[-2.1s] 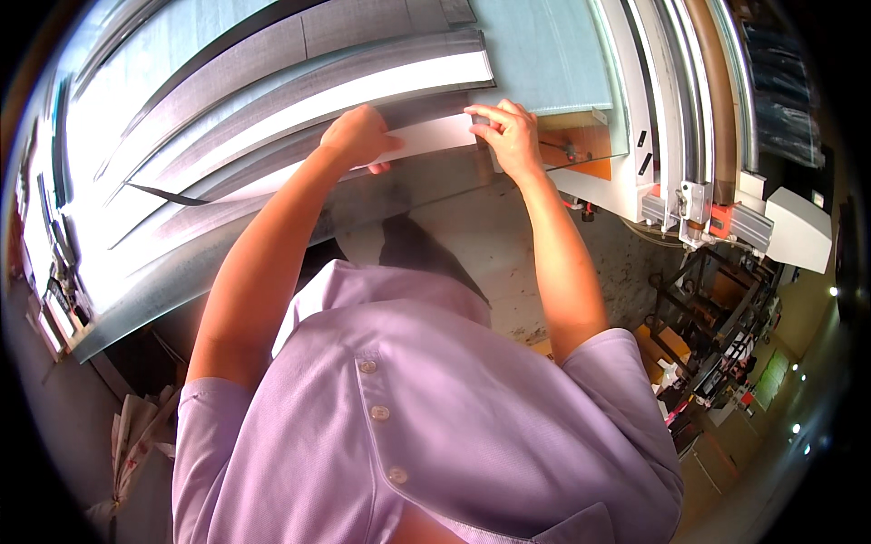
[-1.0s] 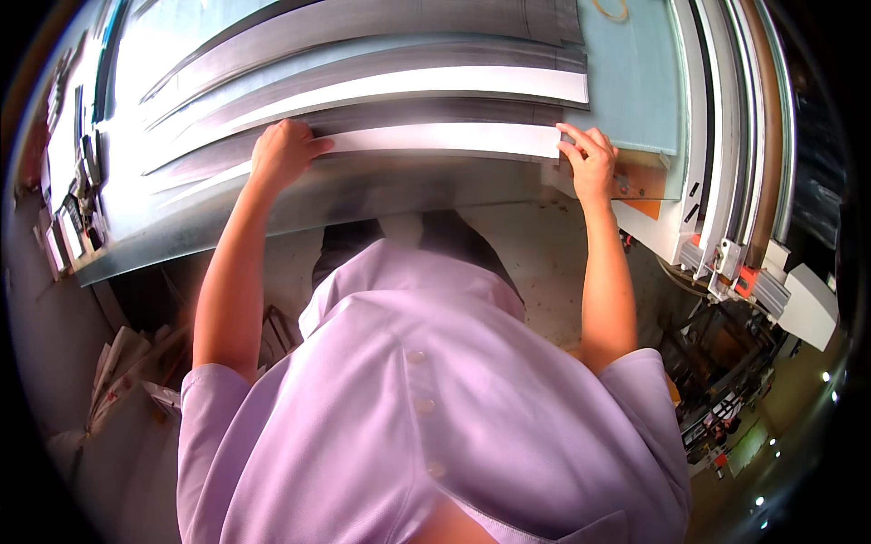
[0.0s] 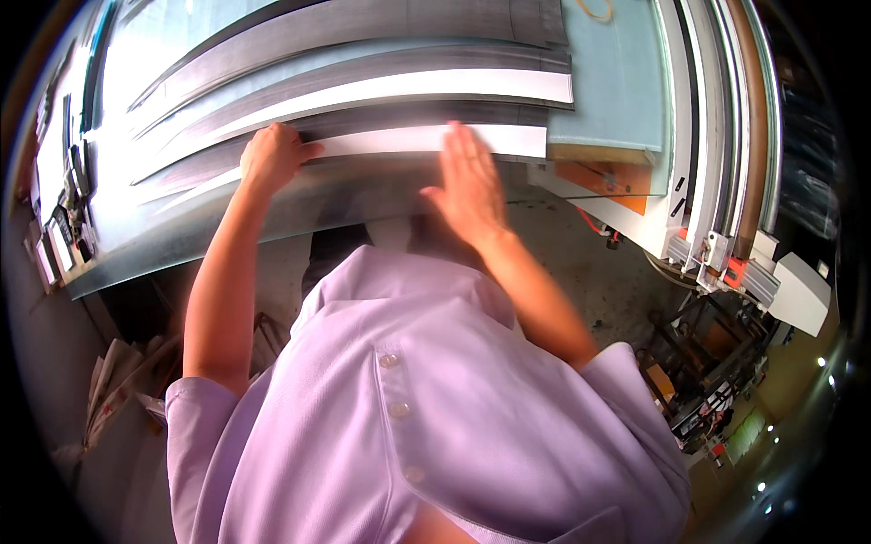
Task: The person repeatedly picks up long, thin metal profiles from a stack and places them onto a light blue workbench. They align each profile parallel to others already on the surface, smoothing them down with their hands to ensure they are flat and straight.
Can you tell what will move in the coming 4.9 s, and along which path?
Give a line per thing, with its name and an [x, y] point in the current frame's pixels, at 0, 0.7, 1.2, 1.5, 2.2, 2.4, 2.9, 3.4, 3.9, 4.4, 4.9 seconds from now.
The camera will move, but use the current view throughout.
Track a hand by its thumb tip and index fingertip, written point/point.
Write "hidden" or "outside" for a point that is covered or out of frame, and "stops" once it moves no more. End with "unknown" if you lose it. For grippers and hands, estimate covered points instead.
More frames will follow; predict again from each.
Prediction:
grey tapered sheet: [365, 120] [365, 120] [365, 120] [365, 120] [365, 120] [365, 120] [365, 120] [365, 120] [368, 134] [352, 80] [354, 73]
narrow black-and-white tapered strip: [374, 141] [365, 157] [344, 161] [342, 161] [345, 160] [343, 159] [350, 152] [348, 155] [362, 150] [358, 96] [365, 89]
left hand: [318, 147]/[294, 162] [312, 169]/[293, 178] [220, 192]/[211, 205] [222, 191]/[213, 203] [186, 201]/[167, 201] [179, 202]/[168, 205] [337, 202]/[315, 157] [222, 213]/[193, 189] [243, 164]/[234, 158] [265, 135]/[254, 86] [275, 77]/[260, 49]
right hand: [426, 189]/[448, 136] [458, 154]/[482, 150] [457, 158]/[491, 146] [459, 157]/[492, 144] [457, 157]/[491, 144] [456, 155]/[489, 143] [454, 154]/[487, 140] [454, 155]/[482, 130] [445, 145]/[461, 105] [450, 110]/[439, 48] [489, 42]/[486, 29]

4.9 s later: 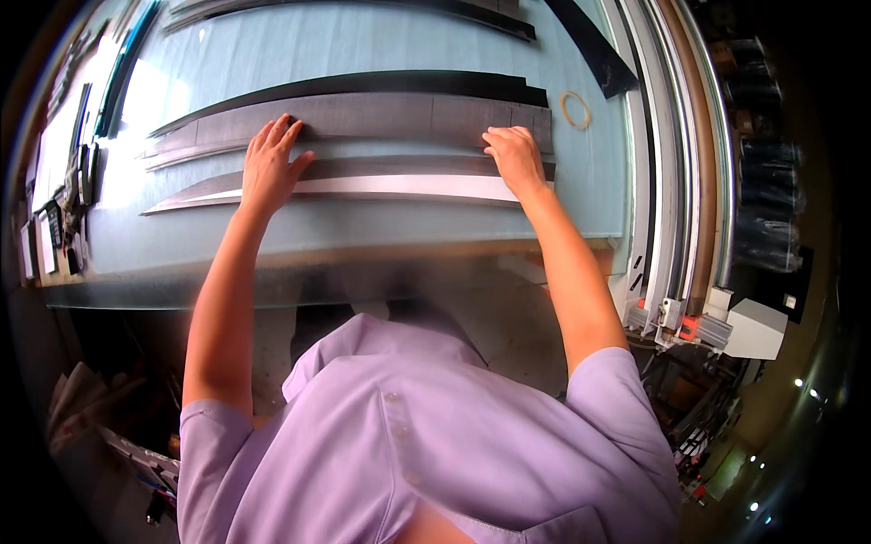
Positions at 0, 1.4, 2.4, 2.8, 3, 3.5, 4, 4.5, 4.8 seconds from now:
grey tapered sheet: [365, 117] [355, 236] [363, 212] stops
narrow black-and-white tapered strip: [367, 82] [357, 86] [395, 229] [397, 225] [398, 224] [399, 225] [399, 227] [381, 230] [380, 233]
left hand: [305, 151]/[295, 120] [332, 260]/[337, 226] [447, 229]/[428, 235] [452, 229]/[437, 233] [454, 227]/[439, 232] [453, 228]/[438, 232] [455, 228]/[439, 231] [303, 231]/[280, 241] [294, 237]/[274, 244]
right hand: [488, 147]/[488, 136] [506, 89]/[508, 89] [523, 230]/[518, 220] [519, 230]/[517, 220] [519, 233]/[518, 221] [518, 234]/[517, 221] [518, 235]/[518, 222] [520, 236]/[521, 221] [523, 237]/[525, 221]

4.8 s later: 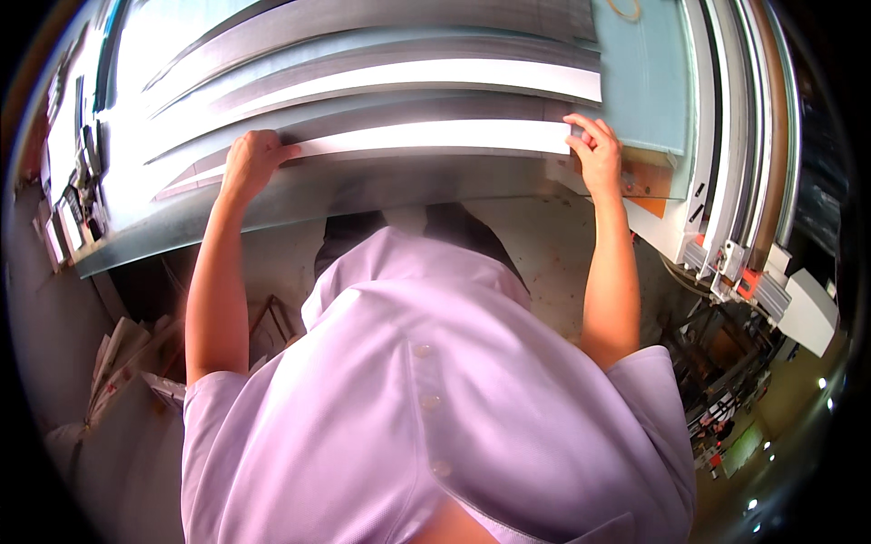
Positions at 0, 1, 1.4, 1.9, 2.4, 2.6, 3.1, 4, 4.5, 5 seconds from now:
narrow black-and-white tapered strip: [395, 136] [392, 138] [394, 138] [380, 142] [371, 144] [368, 144] [365, 144] [357, 140] [364, 137] [356, 141]
left hand: [294, 150]/[274, 161] [298, 150]/[278, 158] [295, 150]/[274, 160] [327, 147]/[305, 154] [255, 167]/[238, 176] [256, 166]/[237, 176] [230, 173]/[204, 179] [224, 197]/[199, 183] [349, 186]/[317, 150] [220, 182]/[201, 178]
right hand: [566, 140]/[567, 121] [416, 174]/[418, 126] [517, 177]/[552, 135] [490, 145]/[521, 144] [497, 145]/[527, 145] [498, 145]/[527, 144] [498, 145]/[527, 143] [498, 140]/[528, 139] stops

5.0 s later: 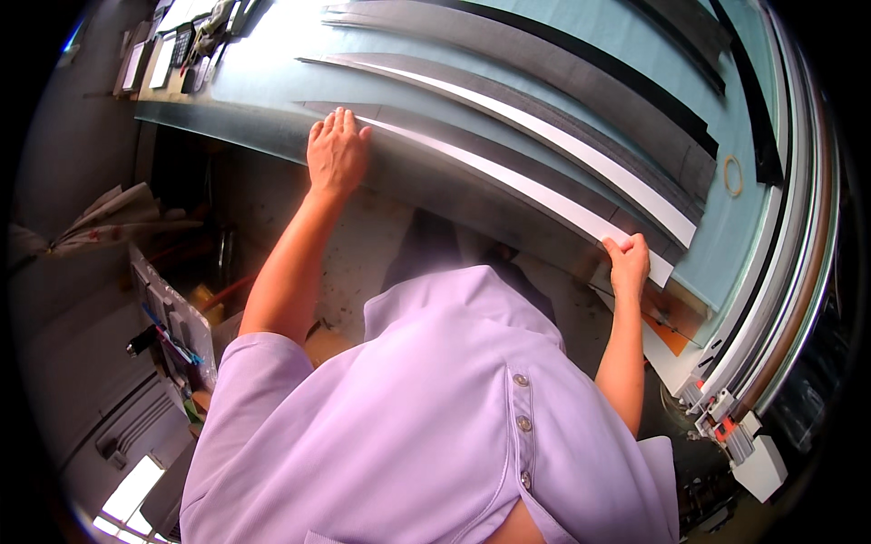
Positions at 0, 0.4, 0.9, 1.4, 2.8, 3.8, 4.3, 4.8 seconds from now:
grey tapered sheet: [508, 158] [512, 159] [530, 123] [535, 138] [549, 127] stops
narrow black-and-white tapered strip: [506, 177] [510, 179] [534, 141] [539, 153] [547, 147] stops
grey tapered sheet: [547, 56] [547, 56] [547, 56] [547, 56] [561, 78] [511, 184] [525, 173] [525, 173]
left hand: [367, 128]/[349, 111] [417, 139]/[420, 107] [432, 90]/[438, 65] [463, 111]/[482, 70] [513, 88]/[511, 50] [476, 188]/[499, 165] [482, 187]/[501, 159] [480, 185]/[502, 156]
right hand: [606, 237]/[626, 251] [593, 240]/[623, 204] [620, 185]/[641, 160] [601, 209]/[628, 144] [663, 163]/[664, 164] [690, 140]/[693, 142] [681, 123]/[681, 122] [700, 114]/[702, 117]

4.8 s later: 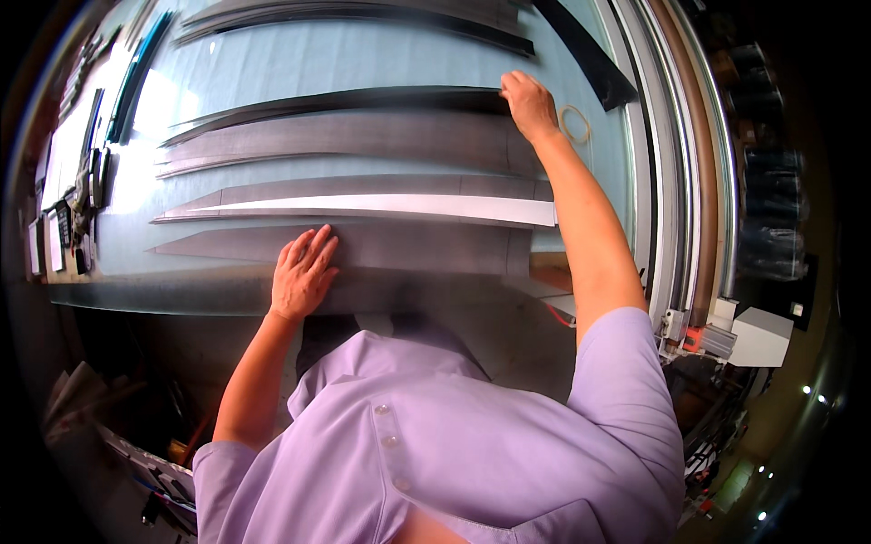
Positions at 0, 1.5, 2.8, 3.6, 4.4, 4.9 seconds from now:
narrow black-and-white tapered strip: [363, 95] [409, 244] [386, 246] [385, 253] [360, 259] [359, 260]
left hand: [331, 271]/[335, 239] [453, 247]/[437, 250] [333, 244]/[314, 247] [345, 253]/[323, 258] [239, 265]/[226, 275] [241, 263]/[231, 274]
right hand: [507, 90]/[510, 91] [518, 254]/[520, 238] [525, 256]/[527, 238] [501, 282]/[521, 253] [473, 265]/[489, 267] [476, 264]/[493, 267]

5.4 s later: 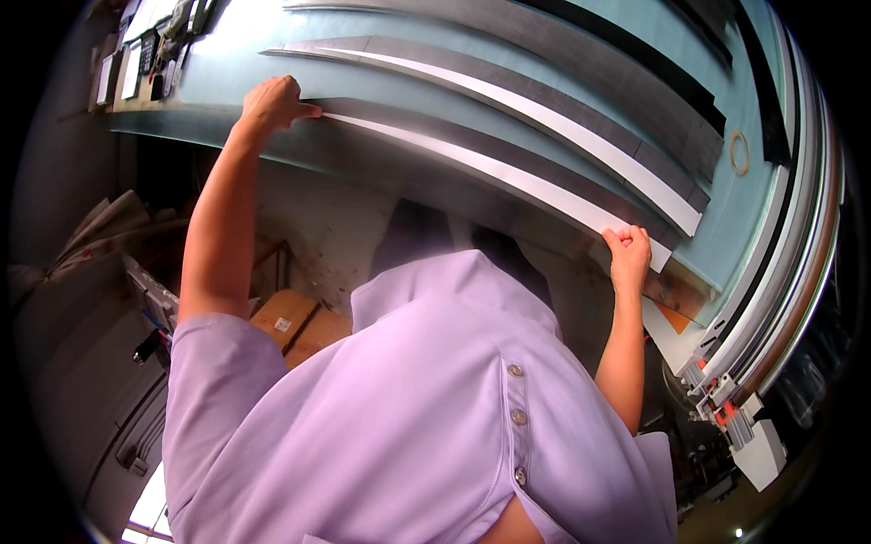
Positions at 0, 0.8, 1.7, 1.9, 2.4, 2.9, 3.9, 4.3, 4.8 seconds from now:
grey tapered sheet: [497, 148] [500, 145] [541, 98] [543, 99] [558, 99] stops
narrow black-and-white tapered strip: [495, 167] [499, 165] [541, 118] [543, 117] [554, 120] stops
grey tapered sheet: [533, 31] [533, 31] [533, 31] [533, 31] [559, 48] [500, 170] [513, 164] [532, 165] [532, 165]
narrow black-and-white tapered strip: hidden [574, 15] [574, 15] [574, 15] [574, 15] [574, 15] [568, 12] [581, 13] [507, 156]
left hand: [317, 112]/[289, 113] [366, 111]/[365, 89] [449, 97]/[471, 49] [457, 94]/[478, 46] [520, 58]/[537, 22] [473, 165]/[503, 141] [483, 184]/[504, 152] [480, 180]/[503, 148] [533, 193]/[554, 158]
right hand: [604, 231]/[618, 242] [597, 228]/[615, 199] [617, 188]/[637, 135] [633, 162]/[652, 126] [670, 140]/[672, 137] [673, 190]/[673, 191] [694, 95]/[692, 94] [708, 88]/[703, 89] [623, 232]/[624, 231]

